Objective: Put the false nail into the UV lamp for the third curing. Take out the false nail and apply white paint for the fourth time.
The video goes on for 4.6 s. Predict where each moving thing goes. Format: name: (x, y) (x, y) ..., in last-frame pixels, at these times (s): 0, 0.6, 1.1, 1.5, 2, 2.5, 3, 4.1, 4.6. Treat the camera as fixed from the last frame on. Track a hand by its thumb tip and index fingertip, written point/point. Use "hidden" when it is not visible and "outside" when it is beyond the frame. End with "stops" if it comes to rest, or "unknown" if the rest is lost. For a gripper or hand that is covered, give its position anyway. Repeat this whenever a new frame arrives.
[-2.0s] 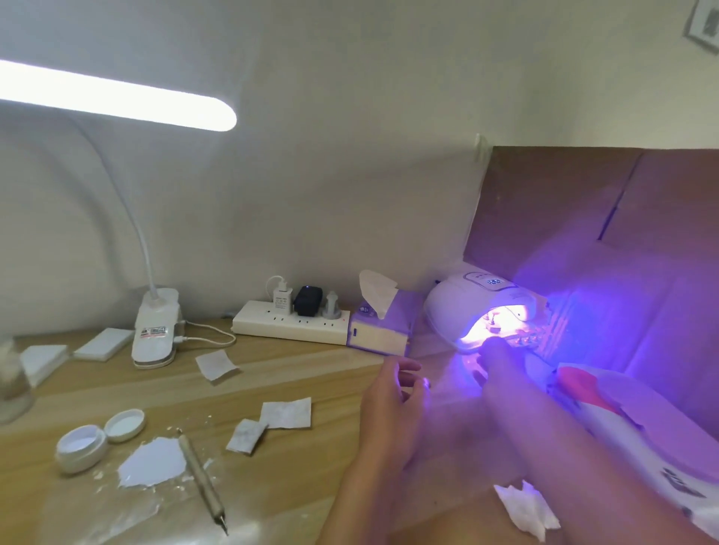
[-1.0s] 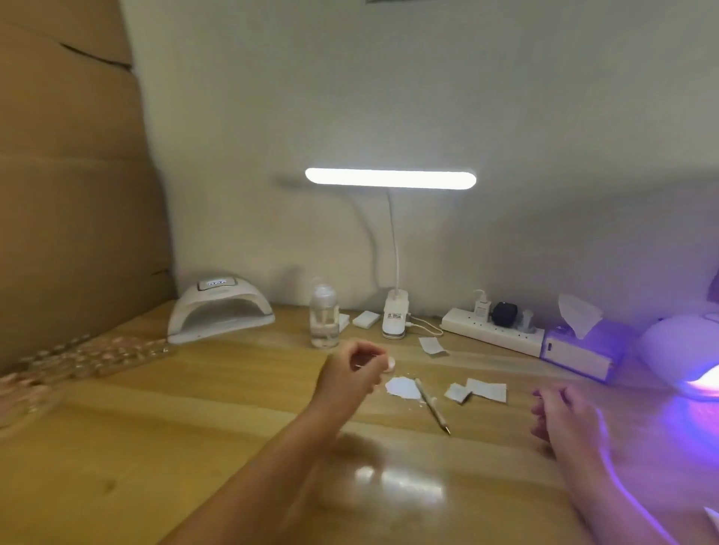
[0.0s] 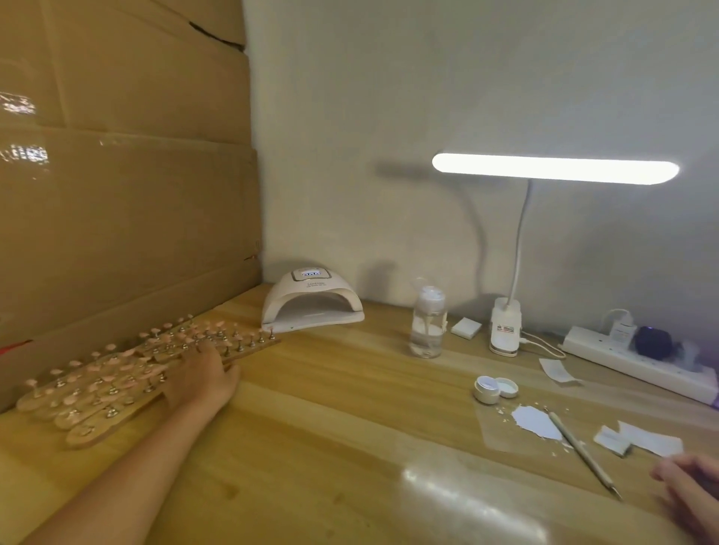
white dotting pen: (584, 454) (573, 441) (594, 424) (617, 414) (638, 423) (628, 432) (633, 436) (610, 447) (625, 445)
wooden nail holder strip: (208, 363) (356, 430) (556, 464) (558, 462) (549, 449) (547, 446) (542, 435) (483, 410) (463, 401)
pink false nail on metal stand: hidden (328, 416) (511, 439) (509, 437) (503, 420) (500, 420) (497, 420) (438, 393) (442, 393)
pink false nail on metal stand: hidden (352, 419) (550, 444) (544, 437) (538, 425) (530, 426) (530, 421) (469, 396) (473, 391)
clear plastic sheet with white paint: (536, 423) (536, 423) (559, 422) stops
left hand: (235, 360)/(209, 352) (331, 434)/(328, 419) (514, 456)/(509, 438) (510, 457)/(510, 440) (505, 440)/(507, 429) (507, 436)/(504, 428) (499, 442)/(504, 426) (441, 412)/(441, 402) (445, 404)/(446, 399)
right hand: (654, 473)/(662, 495) (584, 436)/(614, 465) (602, 429)/(617, 448) (617, 420)/(631, 426) (644, 398)/(649, 417) (599, 408)/(595, 422) (603, 414)/(609, 431) (559, 446)/(585, 427) (582, 446)/(594, 424)

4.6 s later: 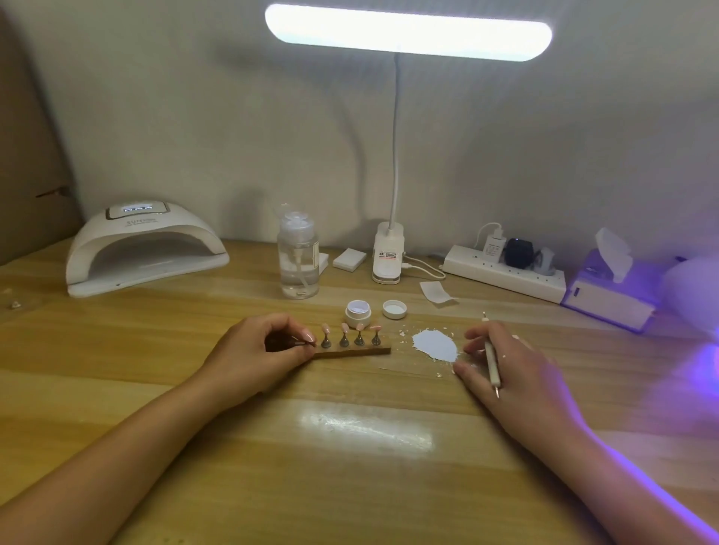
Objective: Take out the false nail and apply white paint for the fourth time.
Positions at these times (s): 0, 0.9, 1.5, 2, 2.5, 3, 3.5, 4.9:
white dotting pen: (491, 357) (499, 332) (487, 339) (490, 341) (542, 344) (493, 359) (476, 362) (476, 363)
pink false nail on metal stand: (308, 338) (406, 368) (412, 374) (411, 372) (408, 373) stops
left hand: (313, 349)/(313, 344) (410, 372)/(414, 376) (412, 375)/(415, 380) (414, 371)/(414, 375) (409, 373)/(408, 376) (409, 368)/(406, 371) (407, 372)/(400, 372) (402, 370)/(402, 374)
right hand: (453, 366)/(464, 343) (484, 321)/(468, 336) (467, 335)/(454, 336) (469, 337)/(454, 339) (473, 314)/(489, 330) (437, 329)/(446, 346) (429, 342)/(445, 362) (427, 346)/(442, 364)

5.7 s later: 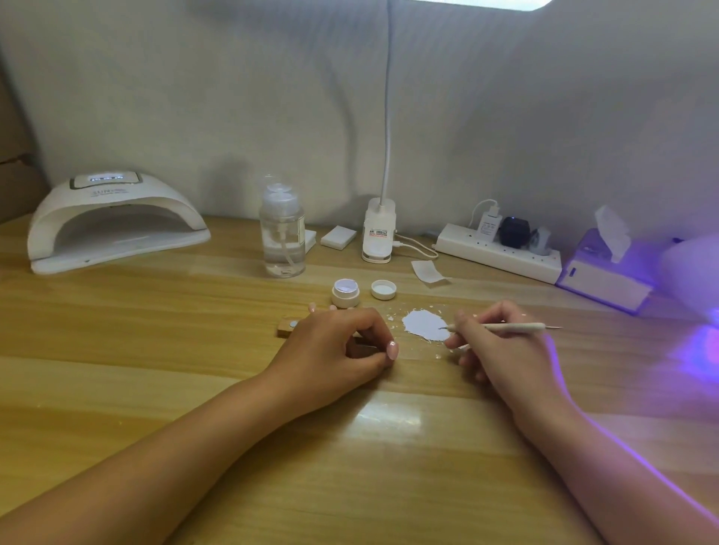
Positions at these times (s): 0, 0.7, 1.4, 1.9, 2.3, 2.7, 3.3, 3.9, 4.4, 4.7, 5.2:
white dotting pen: (500, 328) (503, 323) (469, 350) (471, 350) (471, 349) (505, 324) (483, 338) (475, 352) (468, 351) stops
right hand: (457, 311)/(471, 328) (453, 290)/(464, 297) (413, 342)/(430, 355) (416, 341)/(432, 353) (417, 338)/(435, 349) (470, 298)/(477, 309) (447, 321)/(461, 337) (408, 323)/(427, 344) (407, 348)/(427, 359) stops

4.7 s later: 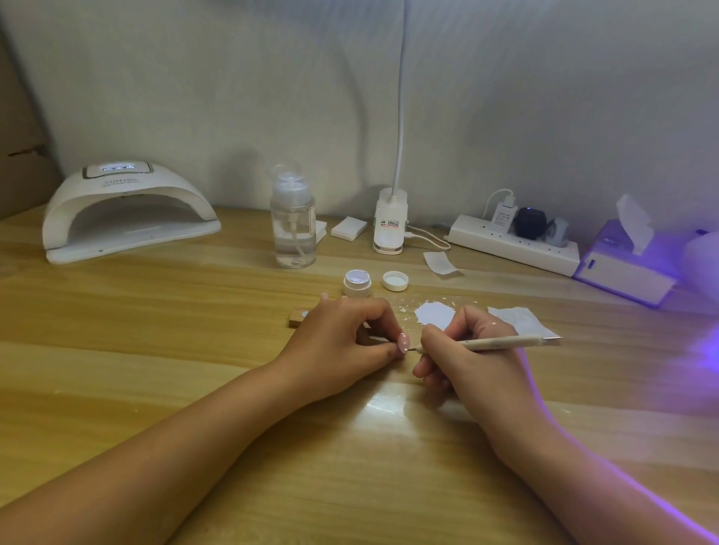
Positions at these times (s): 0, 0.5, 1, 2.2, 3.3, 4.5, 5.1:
white dotting pen: (483, 344) (483, 344) (553, 322) (525, 329) (506, 308) (487, 327) (538, 309)
pink false nail on metal stand: (402, 343) (404, 343) (400, 314) (306, 302) stops
pink false nail on metal stand: (324, 296) (324, 296) (324, 296) (324, 296) (425, 335) (419, 345) (422, 340)
left hand: (410, 344)/(404, 345) (411, 345)/(403, 346) (397, 320)/(401, 318) (311, 314)/(310, 308) (423, 336)/(424, 334) (418, 353)/(419, 354) (422, 351)/(426, 348)
right hand: (418, 338)/(439, 350) (422, 337)/(439, 348) (512, 271)/(518, 291) (475, 288)/(487, 309) (482, 291)/(491, 300) (464, 310)/(479, 326) (486, 267)/(490, 286)

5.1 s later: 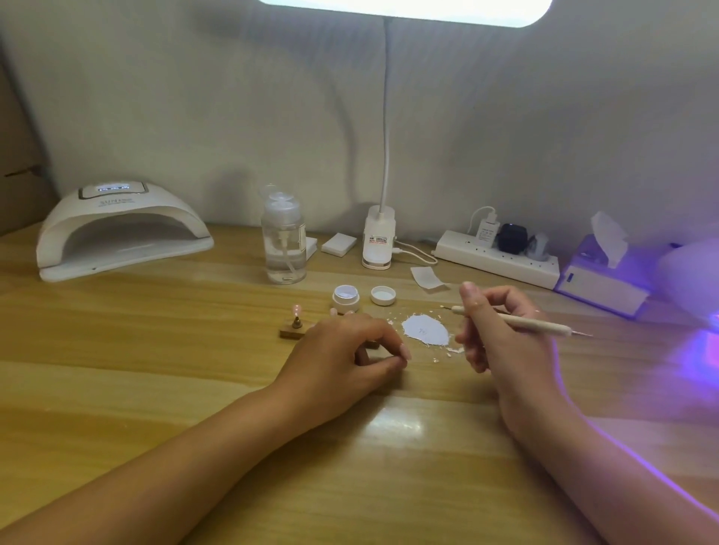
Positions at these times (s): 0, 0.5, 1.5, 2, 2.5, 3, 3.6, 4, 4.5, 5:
white dotting pen: (515, 321) (485, 346) (481, 348) (480, 349) (527, 337) (478, 333) (502, 324) (483, 349) stops
right hand: (465, 282)/(469, 300) (430, 335)/(452, 350) (424, 338)/(446, 352) (425, 340)/(442, 352) (472, 282)/(487, 311) (445, 320)/(460, 335) (445, 289)/(454, 303) (425, 343)/(445, 356) stops

